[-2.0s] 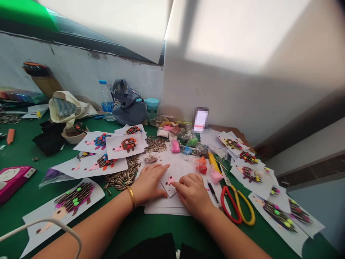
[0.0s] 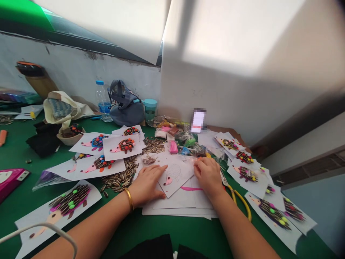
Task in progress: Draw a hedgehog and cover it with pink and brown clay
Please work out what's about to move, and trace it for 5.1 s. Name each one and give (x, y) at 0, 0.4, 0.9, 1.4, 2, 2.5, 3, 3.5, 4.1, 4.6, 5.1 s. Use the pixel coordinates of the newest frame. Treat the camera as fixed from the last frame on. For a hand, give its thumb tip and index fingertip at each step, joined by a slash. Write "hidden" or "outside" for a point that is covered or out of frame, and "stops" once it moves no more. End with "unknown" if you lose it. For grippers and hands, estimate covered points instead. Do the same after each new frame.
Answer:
right hand: (196, 165)/(195, 167) (199, 165)/(199, 165) (177, 195)/(169, 190) (174, 199)/(166, 193) (192, 180)/(183, 174) (192, 179)/(186, 165) (196, 191)/(189, 176) (179, 184)/(167, 180) (178, 185)/(167, 180) stops

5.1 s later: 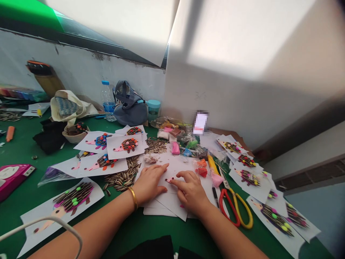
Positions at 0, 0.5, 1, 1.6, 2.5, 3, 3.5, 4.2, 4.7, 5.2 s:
plastic bag of dark brown clay: (201, 153) (201, 153) (201, 153) (201, 153) (201, 153) (201, 153) (202, 152) (178, 179) (178, 184) (177, 186)
left hand: (165, 188)/(169, 165) (165, 188)/(169, 165) (165, 191)/(170, 167) (165, 194)/(170, 170) (166, 193)/(169, 168) (165, 187)/(170, 167) (168, 182)/(169, 169) (173, 181)/(174, 175) (174, 184)/(176, 182) (172, 182)/(174, 179)
right hand: (180, 188)/(170, 181) (178, 191)/(168, 183) (192, 183)/(184, 173) (190, 180)/(185, 179) (214, 174)/(206, 169) (215, 161)/(211, 159) (204, 154)/(202, 152) (176, 185)/(173, 176) (176, 186)/(175, 187) (176, 195)/(168, 185)

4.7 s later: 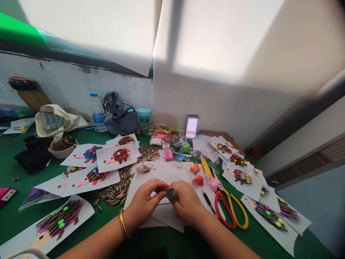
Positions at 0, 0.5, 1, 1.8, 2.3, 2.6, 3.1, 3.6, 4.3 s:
plastic bag of dark brown clay: (171, 193) (170, 195) (174, 205) (172, 196) (172, 199) (172, 197) (175, 192) (177, 192) (186, 183)
dark brown clay lump: hidden hidden (163, 190) (164, 192) (162, 194) (161, 191) (156, 185) (154, 185) (151, 185)
left hand: (167, 192)/(170, 190) (165, 191)/(168, 187) (166, 198)/(171, 185) (168, 198)/(170, 188) (170, 199)/(169, 195) (166, 192)/(165, 192) (160, 184)/(158, 183) (166, 199)/(174, 191) (159, 183)/(159, 187)
right hand: (170, 194)/(169, 196) (168, 204)/(161, 194) (169, 198)/(174, 210) (171, 197)/(173, 202) (170, 198)/(170, 202) (168, 195)/(171, 200) (168, 194)/(170, 192) (169, 197)/(166, 188) (179, 181)/(178, 184)

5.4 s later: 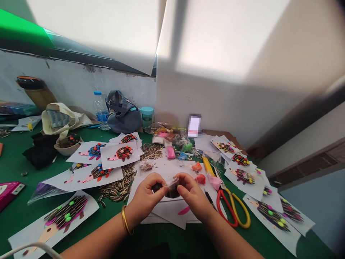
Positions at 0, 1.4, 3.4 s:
plastic bag of dark brown clay: (172, 189) (171, 201) hidden
left hand: (167, 187)/(165, 188) (172, 191)/(170, 194) (163, 178)/(174, 172)
right hand: (177, 186)/(175, 179) (173, 191)/(173, 194) (142, 208)/(145, 171)

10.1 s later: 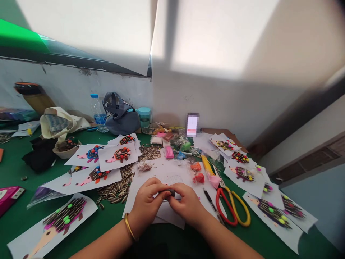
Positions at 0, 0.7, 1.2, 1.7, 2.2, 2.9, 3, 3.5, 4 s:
left hand: (169, 191)/(173, 187) (165, 187)/(167, 180) (167, 189)/(168, 176) (170, 192)/(171, 181) (168, 190)/(171, 186) (168, 189)/(169, 176) (168, 189)/(169, 183) (168, 189)/(173, 187) (166, 188)/(169, 188)
right hand: (168, 197)/(164, 193) (170, 192)/(166, 192) (170, 193)/(167, 193) (171, 193)/(169, 192) (169, 195)/(166, 195) (173, 192)/(172, 193) (171, 194)/(171, 193) (170, 194)/(167, 192) (170, 193)/(167, 190)

